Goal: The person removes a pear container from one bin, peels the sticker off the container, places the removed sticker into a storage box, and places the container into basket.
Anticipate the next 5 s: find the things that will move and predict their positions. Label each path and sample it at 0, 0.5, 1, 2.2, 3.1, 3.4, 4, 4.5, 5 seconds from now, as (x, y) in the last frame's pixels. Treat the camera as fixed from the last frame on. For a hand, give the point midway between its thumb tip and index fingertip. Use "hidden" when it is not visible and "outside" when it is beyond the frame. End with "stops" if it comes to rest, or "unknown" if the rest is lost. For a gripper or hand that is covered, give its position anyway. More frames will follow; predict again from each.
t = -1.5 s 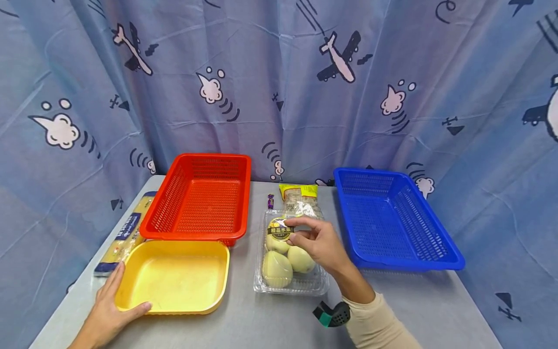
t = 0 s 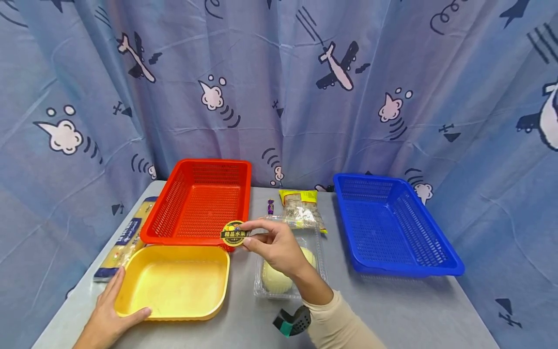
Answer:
round black and yellow sticker: (234, 234) (218, 239) (202, 245) (181, 263) (176, 272) (173, 275) (168, 280) (174, 284) (177, 284)
right hand: (252, 237) (235, 241) (218, 247) (196, 264) (191, 272) (188, 275) (185, 280) (191, 282) (192, 280)

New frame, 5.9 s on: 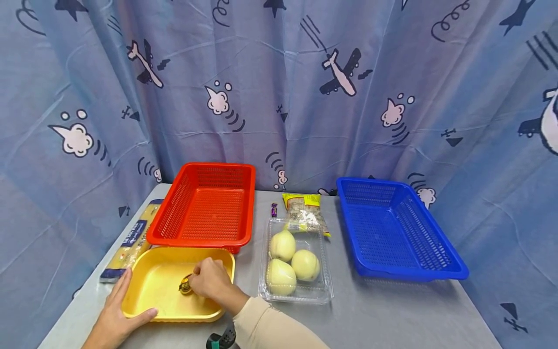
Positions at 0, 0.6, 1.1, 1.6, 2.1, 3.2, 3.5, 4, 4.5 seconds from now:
right hand: (205, 279) (207, 269) (207, 261) (217, 256) (232, 256) (287, 246) (301, 243) (317, 238) (330, 232)

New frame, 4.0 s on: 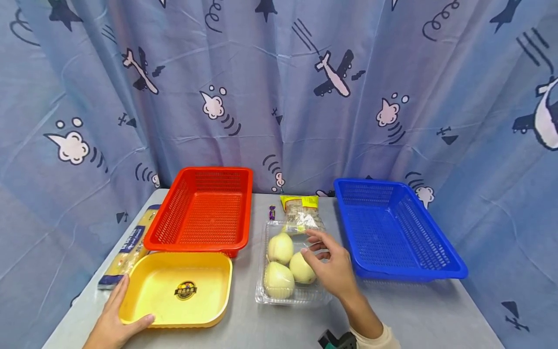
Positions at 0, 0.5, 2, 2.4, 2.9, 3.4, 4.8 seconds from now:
left hand: (150, 291) (150, 291) (150, 291) (150, 291) (148, 288) (142, 268) (184, 249)
right hand: (313, 240) (326, 233) (326, 239) (323, 240) (321, 243) stops

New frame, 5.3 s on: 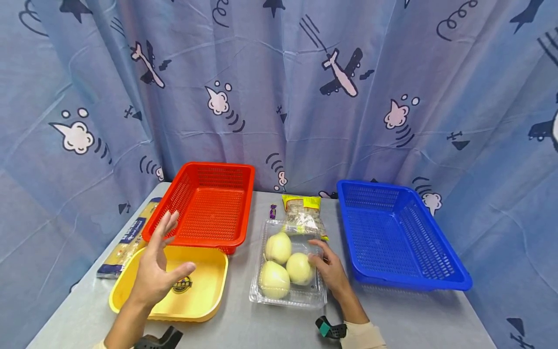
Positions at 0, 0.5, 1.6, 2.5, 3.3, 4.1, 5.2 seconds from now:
left hand: (193, 239) (205, 234) (251, 233) (272, 241) (282, 244) (284, 251) (286, 253)

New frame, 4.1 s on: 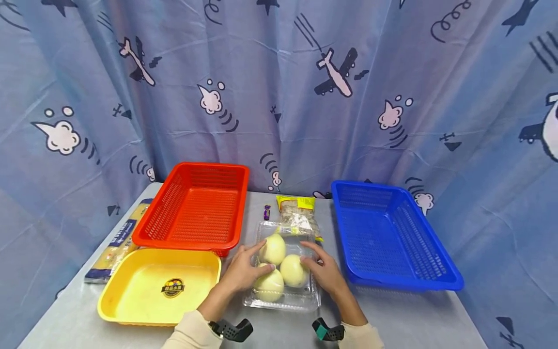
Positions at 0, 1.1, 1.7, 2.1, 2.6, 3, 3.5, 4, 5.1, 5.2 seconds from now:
clear plastic container of pears: (283, 266) (286, 267) (288, 264) (286, 257) (276, 245) (262, 235) (244, 220) (230, 207) (206, 194) (205, 195)
left hand: (279, 253) (281, 255) (282, 250) (278, 243) (268, 231) (254, 221) (236, 207) (221, 194) (198, 185) (197, 185)
right hand: (310, 249) (314, 251) (318, 250) (317, 243) (309, 231) (296, 222) (277, 206) (261, 194) (235, 185) (234, 186)

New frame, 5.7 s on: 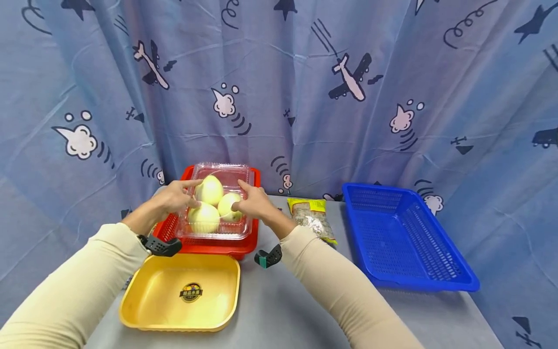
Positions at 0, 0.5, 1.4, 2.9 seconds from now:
clear plastic container of pears: (218, 202) (215, 207) (214, 214) (214, 219)
left hand: (212, 193) (210, 199) (206, 208) (204, 208)
right hand: (245, 193) (241, 200) (239, 210) (238, 211)

